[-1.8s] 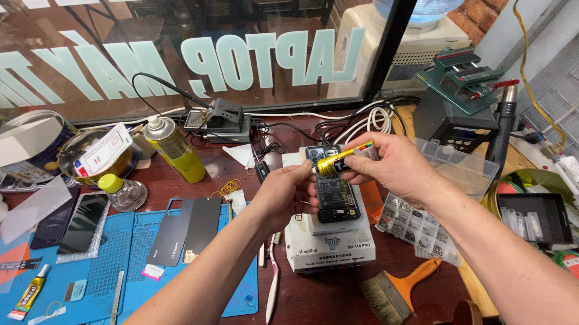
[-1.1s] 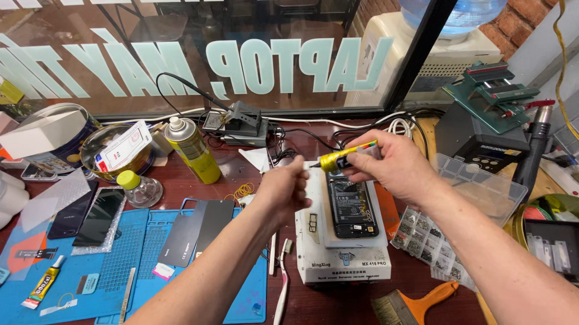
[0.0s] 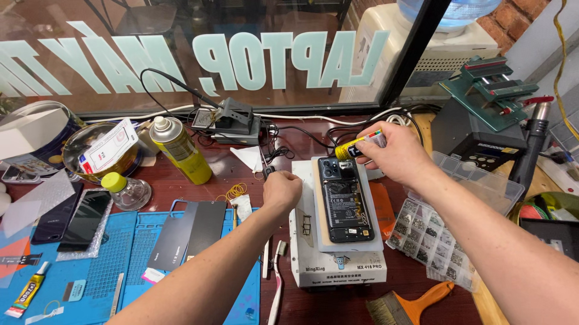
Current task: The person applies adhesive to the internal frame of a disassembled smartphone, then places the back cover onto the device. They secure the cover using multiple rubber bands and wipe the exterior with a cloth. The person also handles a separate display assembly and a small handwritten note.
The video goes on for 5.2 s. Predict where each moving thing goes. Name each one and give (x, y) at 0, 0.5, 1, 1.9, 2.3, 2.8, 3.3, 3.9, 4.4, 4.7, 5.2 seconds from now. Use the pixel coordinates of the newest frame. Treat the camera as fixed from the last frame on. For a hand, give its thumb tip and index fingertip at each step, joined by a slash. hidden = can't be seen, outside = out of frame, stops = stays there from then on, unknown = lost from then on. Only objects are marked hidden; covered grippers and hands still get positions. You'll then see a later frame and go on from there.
yellow T-7000 glue tube: (358, 146) (349, 146) (349, 144) (362, 142) (372, 143) (381, 147) (386, 162) (385, 178) (389, 188) (388, 194) (391, 211)
left hand: (296, 182)/(297, 182) (301, 187)/(300, 180) (306, 188)/(299, 179) (336, 178)/(330, 166) (340, 179)/(331, 172) (338, 180)/(329, 173) (322, 184)/(333, 167) (322, 183)/(330, 170) stops
right hand: (359, 144)/(358, 141) (349, 144)/(350, 142) (349, 142)/(351, 139) (362, 139)/(363, 137) (373, 140)/(374, 137) (383, 145)/(385, 143) (388, 159)/(390, 153) (388, 177)/(391, 170) (391, 189)/(396, 183) (389, 193)/(394, 185) (394, 209)/(398, 204)

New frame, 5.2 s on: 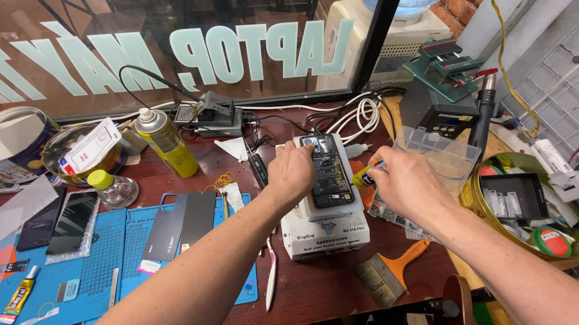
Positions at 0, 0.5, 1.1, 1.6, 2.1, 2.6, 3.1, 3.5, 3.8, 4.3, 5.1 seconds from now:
yellow T-7000 glue tube: (369, 174) (371, 184) (342, 181) (358, 178) (373, 172) (344, 174) (335, 175) (330, 166) (328, 156) (323, 138) (316, 115)
left hand: (304, 160)/(312, 148) (304, 166)/(313, 148) (304, 166)/(312, 146) (305, 165)/(314, 146) (304, 162)/(313, 144) (283, 184)/(284, 168) (303, 206)/(307, 200) (305, 205)/(310, 199) (297, 204)/(307, 192) (296, 200)/(305, 189) (291, 192)/(301, 181)
right hand: (371, 172)/(375, 168) (371, 178)/(376, 170) (341, 176)/(342, 176) (353, 172)/(358, 173) (366, 167)/(370, 166) (342, 171)/(342, 169) (328, 172)/(332, 170) (327, 162)/(328, 161) (324, 152)/(324, 150) (321, 134)/(321, 133) (314, 109)/(315, 110)

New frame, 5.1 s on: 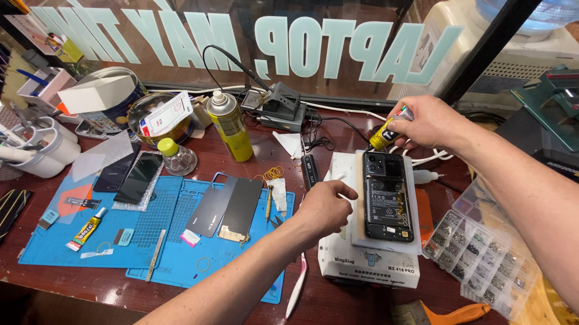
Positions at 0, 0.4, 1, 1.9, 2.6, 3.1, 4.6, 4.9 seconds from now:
yellow T-7000 glue tube: (389, 130) (401, 131) (439, 143) (437, 162) (234, 171) (146, 196) (264, 188) (322, 177)
small white glue cap: (340, 176) (340, 176) (340, 176) (340, 176) (340, 176) (340, 176) hidden (350, 110)
left hand: (342, 209)/(355, 199) (343, 206)/(356, 198) (357, 207)/(364, 198) (365, 216)/(371, 208) (221, 150)/(231, 162) (141, 175)/(151, 184) (275, 168)/(279, 179) (339, 153)/(341, 158)
right hand: (389, 124)/(390, 125) (403, 125)/(404, 128) (440, 137)/(441, 137) (431, 154)/(435, 158) (298, 178)/(298, 172) (253, 195)/(256, 194) (314, 147)/(311, 139) (365, 102)/(363, 99)

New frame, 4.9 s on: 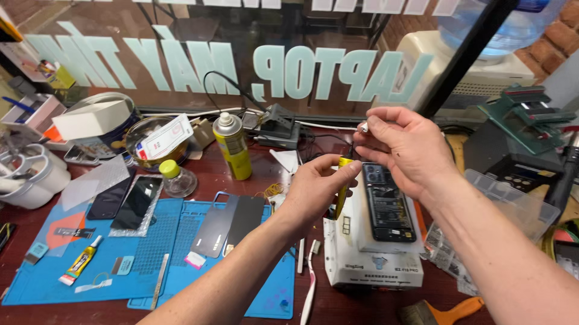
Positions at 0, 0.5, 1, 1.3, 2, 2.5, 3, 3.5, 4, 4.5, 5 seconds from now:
yellow T-7000 glue tube: (342, 187) (464, 195) (482, 201) (442, 189) (392, 172) (400, 174) (402, 164) (391, 174) (368, 170) (329, 183) (186, 208)
small white glue cap: (364, 127) (439, 134) (445, 134) (432, 131) (408, 123) (415, 124) (402, 147) (390, 165) (369, 164) (340, 172) (202, 198)
left hand: (358, 164)/(356, 169) (437, 166)/(432, 171) (443, 168)/(436, 174) (423, 168)/(415, 172) (396, 161)/(396, 159) (404, 162)/(402, 160) (398, 169)/(389, 157) (387, 182)/(373, 164) (361, 179)/(355, 158) (336, 194)/(326, 173) (195, 207)/(185, 199)
right hand: (376, 120)/(372, 118) (445, 124)/(443, 120) (450, 125)/(446, 122) (431, 125)/(430, 121) (417, 116)/(416, 112) (423, 117)/(422, 113) (404, 139)/(401, 136) (392, 156)/(397, 162) (370, 159)/(376, 170) (340, 161)/(348, 185) (315, 196)/(319, 203)

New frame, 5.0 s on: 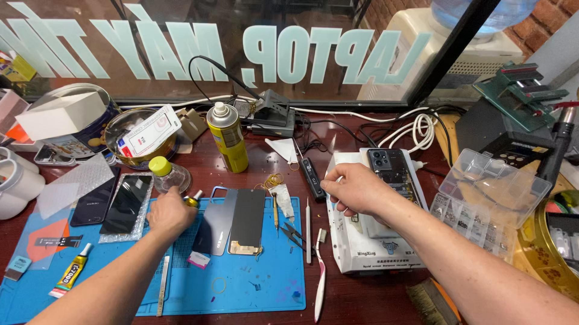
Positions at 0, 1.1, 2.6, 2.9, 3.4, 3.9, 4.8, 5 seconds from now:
opened smartphone body: (394, 183) (394, 183) (394, 183) (394, 183) (398, 187) (401, 185) (413, 163) (408, 158)
dark blue phone back cover: (214, 225) (236, 175) (399, 188) (398, 187) (397, 186) (400, 184) (411, 162) (407, 157)
left hand: (191, 205)/(180, 197) (231, 162)/(228, 158) (370, 179)/(364, 164) (371, 179)/(365, 165) (377, 178)/(361, 165) (396, 178)/(369, 172) (372, 118)/(376, 120) (365, 108)/(372, 114)
right hand: (323, 185)/(326, 192) (345, 169)/(343, 170) (403, 180)/(405, 171) (400, 181)/(404, 170) (390, 175)/(394, 179) (395, 173)/(401, 175) (412, 140)/(400, 142) (407, 123)/(389, 130)

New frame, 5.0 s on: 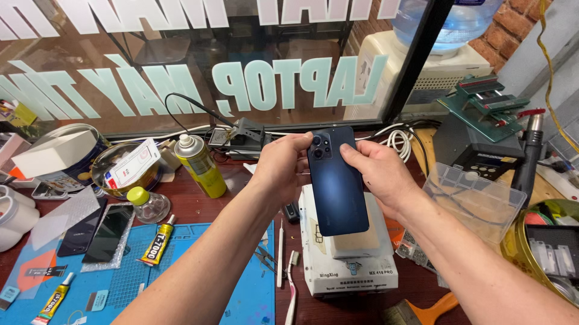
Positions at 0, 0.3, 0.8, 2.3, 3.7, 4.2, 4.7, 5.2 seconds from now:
opened smartphone body: (337, 181) (295, 192) (241, 210) (150, 216) (303, 208) (306, 204) (313, 198) (265, 144)
dark blue phone back cover: (337, 181) (309, 189) (270, 202) (181, 217) (301, 202) (306, 201) (316, 196) (266, 143)
bunch of yellow rubber bands: hidden hidden hidden (245, 202) (343, 193) (346, 193) (346, 193) hidden
single yellow rubber band: hidden hidden hidden hidden hidden (348, 175) (320, 139) (283, 151)
left hand: (309, 135)/(316, 140) (285, 135)/(289, 146) (258, 187)/(265, 183) (169, 200)/(180, 199) (294, 179)/(311, 181) (304, 172)/(325, 174) (320, 164)/(335, 163) (240, 120)/(261, 121)
right hand: (343, 147)/(331, 154) (309, 152)/(300, 160) (264, 163)/(261, 176) (251, 207)/(260, 199) (347, 184)/(350, 185) (350, 169)/(351, 167) (329, 140)/(324, 140) (295, 207)/(299, 204)

